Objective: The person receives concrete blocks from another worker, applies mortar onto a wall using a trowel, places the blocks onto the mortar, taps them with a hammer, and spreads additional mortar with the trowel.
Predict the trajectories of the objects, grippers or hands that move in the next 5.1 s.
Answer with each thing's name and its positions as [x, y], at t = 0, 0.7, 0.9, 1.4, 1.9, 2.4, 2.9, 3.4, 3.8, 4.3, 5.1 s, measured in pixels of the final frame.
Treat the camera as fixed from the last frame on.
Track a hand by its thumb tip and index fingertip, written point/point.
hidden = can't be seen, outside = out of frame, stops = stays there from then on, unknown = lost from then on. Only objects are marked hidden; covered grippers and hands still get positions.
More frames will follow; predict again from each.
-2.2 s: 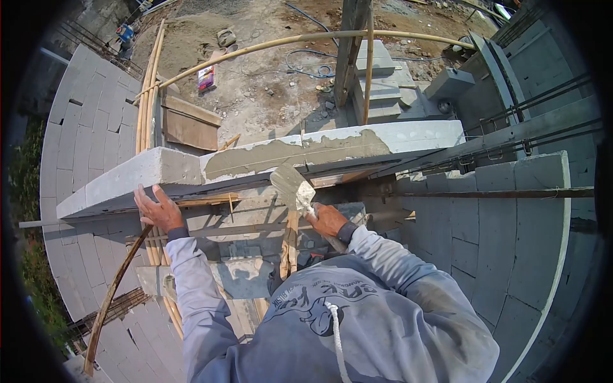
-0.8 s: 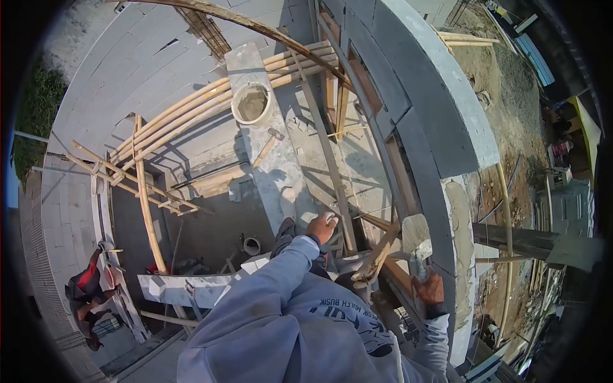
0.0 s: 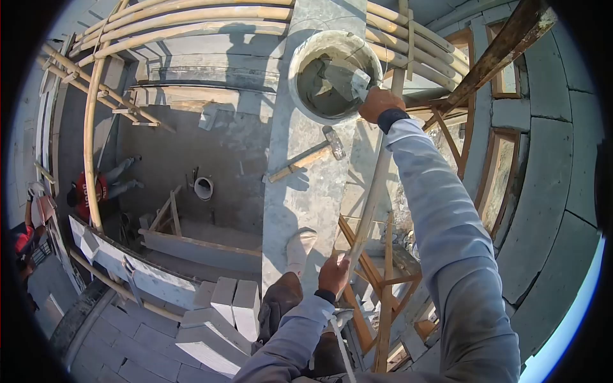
metal trowel with wooden handle: [354, 83] [310, 73] [311, 82] [305, 90] [354, 126] outside outside [469, 368] [476, 375] outside outside
left hand: [346, 259]/[340, 256] [317, 230]/[320, 228] [317, 231]/[320, 229] [321, 235]/[323, 233] [295, 250]/[297, 246] [438, 342]/[432, 315] outside [510, 377]/[514, 371] [511, 375]/[514, 371] [510, 378]/[516, 374] outside/[429, 378]
right hand: [368, 107]/[374, 101] [320, 68]/[325, 63] [322, 80]/[325, 76] [333, 94]/[335, 86] [372, 170]/[374, 163] outside outside [469, 368]/[465, 369] [473, 376]/[471, 377] outside outside

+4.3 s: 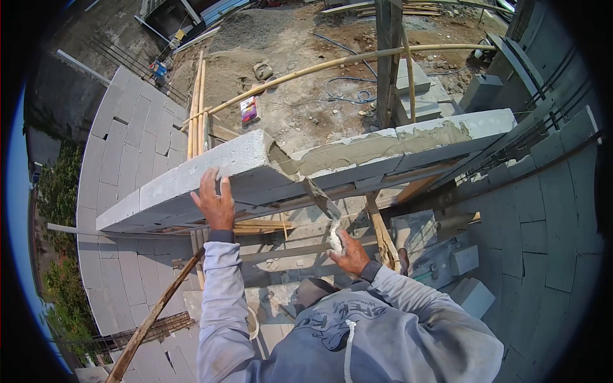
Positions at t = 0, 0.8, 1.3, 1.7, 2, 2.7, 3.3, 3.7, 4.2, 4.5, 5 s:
metal trowel with wooden handle: [329, 211] [476, 147] [468, 164] [493, 164] [487, 155] [422, 163] [441, 137] [447, 111] [429, 152] [376, 167] [325, 176]
left hand: [225, 182]/[217, 172] [327, 247]/[320, 243] [344, 238]/[337, 236] [341, 244]/[336, 244] [346, 242]/[342, 243] [344, 251]/[340, 251] [330, 283]/[329, 282] [338, 269]/[334, 270] [344, 273]/[340, 274] [344, 270]/[340, 271] [328, 307]/[328, 309]
right hand: [331, 251]/[337, 232] [481, 180]/[484, 161] [465, 187]/[471, 177] [483, 191]/[488, 185] [489, 174]/[495, 173] [434, 185]/[441, 177] [460, 151]/[460, 138] [457, 121]/[460, 117] [443, 177]/[448, 167] [391, 194]/[395, 181] [339, 208]/[341, 194]

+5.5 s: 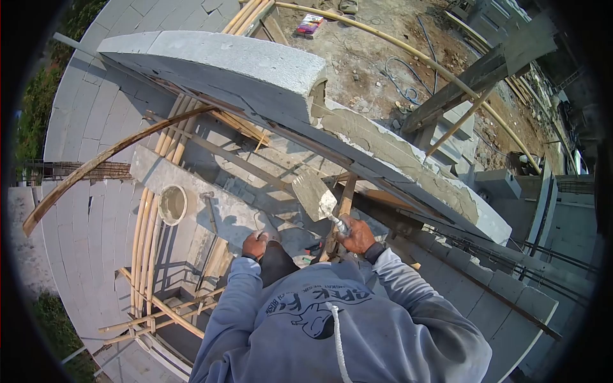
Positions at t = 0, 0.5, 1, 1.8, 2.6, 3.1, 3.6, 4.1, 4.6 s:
metal trowel with wooden handle: [324, 204] [410, 180] [409, 172] [442, 169] [342, 196] [226, 212] [159, 208] hidden hidden
left hand: [265, 234]/[262, 230] [276, 237]/[273, 235] [291, 224]/[287, 221] [289, 226]/[284, 223] [277, 236]/[275, 234] [239, 246]/[242, 246] [190, 263]/[194, 262] [165, 215]/[171, 216] [211, 221]/[214, 217]
right hand: [338, 237]/[340, 220] [397, 203]/[396, 204] [404, 186]/[394, 196] [434, 170]/[423, 179] [351, 223]/[336, 230] [240, 226]/[247, 222] [168, 215]/[175, 213] [118, 191]/[126, 189] [85, 132]/[98, 127]

